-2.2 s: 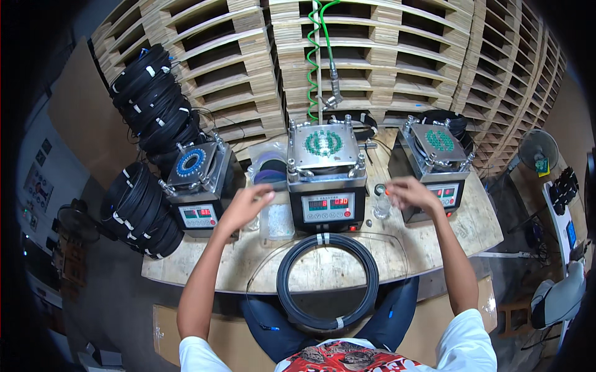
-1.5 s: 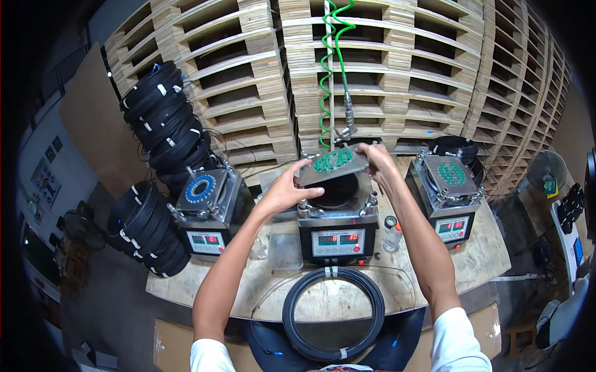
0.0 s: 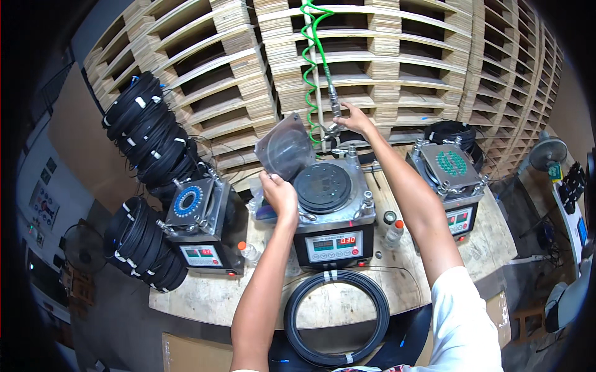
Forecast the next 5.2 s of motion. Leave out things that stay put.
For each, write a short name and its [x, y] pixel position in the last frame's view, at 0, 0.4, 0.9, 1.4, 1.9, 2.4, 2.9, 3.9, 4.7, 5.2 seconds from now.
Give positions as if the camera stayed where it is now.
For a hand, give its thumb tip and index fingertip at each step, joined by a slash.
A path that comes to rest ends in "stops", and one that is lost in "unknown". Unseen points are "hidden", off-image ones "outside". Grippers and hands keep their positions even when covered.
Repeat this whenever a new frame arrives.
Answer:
square metal plate with green connector holders: [286, 149] [274, 155] [278, 151] [277, 151] [277, 150] [279, 151] [282, 149] [276, 154] stops
metal spray gun on a green hose: [337, 123] [336, 126] [334, 180] [354, 172] [336, 177] [312, 165] [342, 146] [391, 184] [373, 178] [378, 182]
left hand: [272, 175]/[270, 172] [264, 180]/[261, 177] [270, 178]/[265, 174] [270, 178]/[264, 173] [270, 178]/[261, 170] [276, 182]/[265, 171] [278, 177]/[270, 172] [307, 207]/[318, 189] [312, 206]/[312, 189] [308, 205]/[318, 192]
right hand: [335, 119]/[340, 111] [324, 123]/[326, 118] [322, 181]/[317, 171] [344, 172]/[340, 168] [322, 178]/[321, 173] [300, 159]/[299, 157] [332, 138]/[331, 136] [372, 179]/[372, 178] [359, 175]/[355, 171] [362, 181]/[358, 177]

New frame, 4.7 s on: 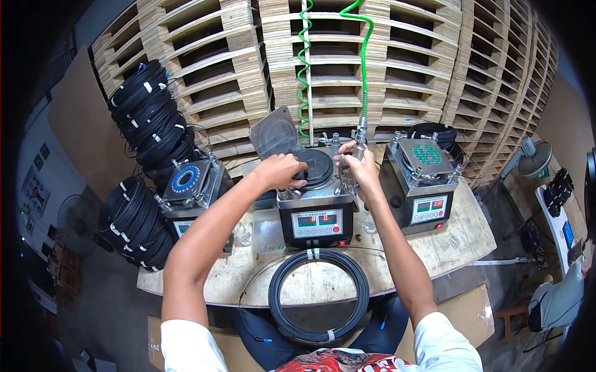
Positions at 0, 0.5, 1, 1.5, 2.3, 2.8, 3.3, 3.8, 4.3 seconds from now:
metal spray gun on a green hose: [357, 156] [360, 160] [351, 147] [340, 153] [374, 152] [370, 144] [331, 102] [338, 119] [323, 114]
left hand: [303, 184]/[304, 169] [299, 183]/[309, 173] [296, 170]/[306, 147] [295, 173]/[292, 142] [308, 181]/[312, 168] [301, 160]/[304, 161] [269, 158]/[262, 153] [269, 164]/[261, 152] [268, 159]/[259, 147]
right hand: [345, 156]/[342, 153] [348, 161]/[345, 158] [339, 149]/[336, 145] [328, 150]/[327, 148] [365, 149]/[363, 146] [356, 139]/[354, 137] [320, 102]/[329, 99] [345, 118]/[344, 105] [374, 218]/[386, 199]

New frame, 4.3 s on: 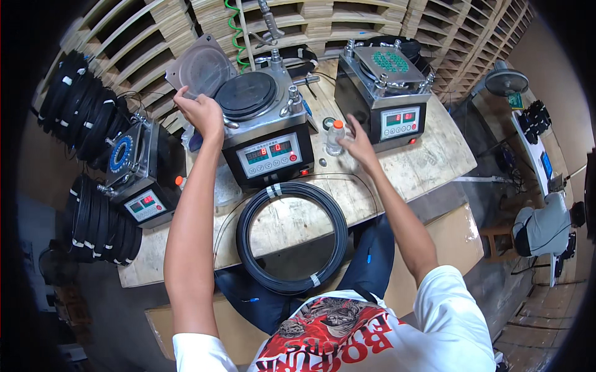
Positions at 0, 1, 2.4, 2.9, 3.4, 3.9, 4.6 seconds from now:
square metal plate with green connector holders: [201, 71] [197, 73] [196, 72] [200, 72] [201, 75] [201, 78] [242, 57]
small clear bottle with orange cap: [335, 138] [258, 84] [306, 76] [338, 139] stops
left hand: [199, 98]/[186, 89] [203, 99]/[189, 90] [202, 106]/[186, 92] [202, 105]/[186, 95] [187, 106]/[188, 96] [211, 108]/[208, 117] [221, 86]/[213, 72]
right hand: [337, 138]/[347, 116] [285, 86]/[262, 73] [306, 95]/[304, 68] [329, 142]/[339, 124] [316, 80]/[316, 72] [186, 48]/[201, 42] [261, 32]/[270, 19]

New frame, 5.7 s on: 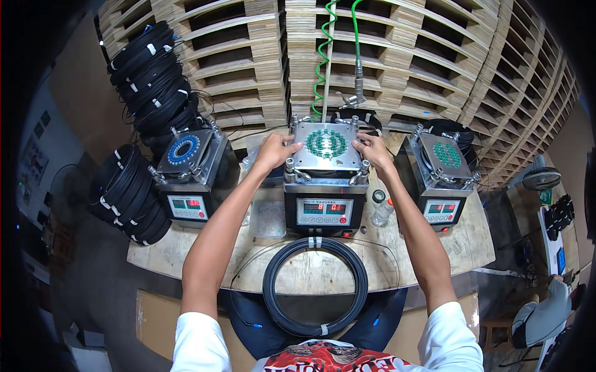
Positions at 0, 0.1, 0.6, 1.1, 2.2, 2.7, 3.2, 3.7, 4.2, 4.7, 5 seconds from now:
coil of black cable with blue connectors: [316, 287] [316, 287] [316, 287] [316, 287] [316, 287] [316, 287] [316, 283] [294, 286] [164, 233] [168, 183] [171, 183]
left hand: [301, 147]/[291, 139] [301, 147]/[292, 140] [308, 177]/[302, 127] [281, 104]/[281, 109] [263, 181]/[264, 179] [266, 251]/[271, 246] [286, 251]/[277, 238] [261, 265]/[254, 243] [155, 200]/[150, 178] [161, 162]/[163, 148] [160, 160]/[167, 153]
right hand: [351, 142]/[354, 135] [354, 146]/[356, 138] [347, 179]/[351, 138] [358, 115]/[356, 109] [382, 178]/[379, 172] [358, 243]/[357, 235] [346, 250]/[355, 237] [337, 260]/[337, 235] [207, 183]/[211, 151] [201, 151]/[212, 135] [206, 162]/[217, 145]

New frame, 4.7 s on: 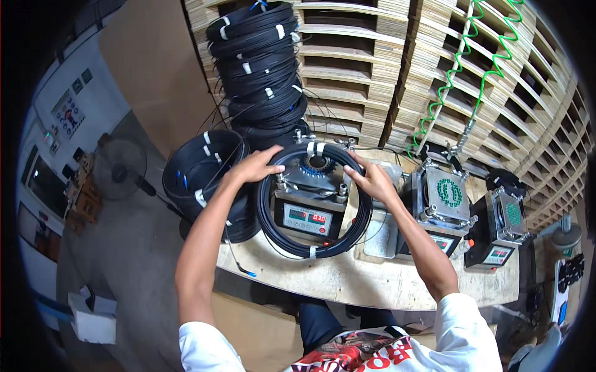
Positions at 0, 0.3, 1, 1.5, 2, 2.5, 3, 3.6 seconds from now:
coil of black cable with blue connectors: [315, 200] [313, 198] [302, 207] [296, 217] [284, 225] [278, 228] [309, 203] [307, 200]
left hand: [284, 167]/[283, 150] [282, 163]/[288, 156] [288, 208]/[294, 214] [291, 234]/[297, 234] [243, 208]/[236, 207] [238, 144]/[233, 139] [285, 139]/[290, 138] [297, 135]/[303, 135]
right hand: [346, 172]/[351, 154] [346, 182]/[352, 164] [338, 236]/[329, 244] [313, 235]/[308, 228] [362, 245]/[369, 242] [421, 185]/[425, 179] [410, 156]/[406, 160] [367, 144]/[370, 143]

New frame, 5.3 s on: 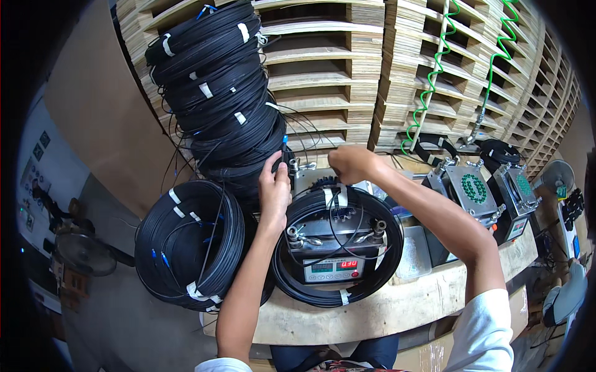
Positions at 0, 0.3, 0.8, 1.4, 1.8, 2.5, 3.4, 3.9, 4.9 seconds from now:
left hand: [285, 165]/[283, 155] [286, 165]/[285, 157] [302, 155]/[296, 155] [314, 164]/[311, 161] [315, 172]/[312, 167] [325, 171]/[320, 168] [319, 175]/[319, 169] [319, 151]/[318, 152] [301, 168]/[322, 165]
right hand: [343, 173]/[341, 169] [337, 178]/[341, 170] [336, 176]/[342, 169] [336, 177]/[344, 171] [335, 179]/[344, 171] [336, 177]/[346, 170] [334, 177]/[342, 168] [351, 148]/[354, 153] [363, 147]/[361, 151]

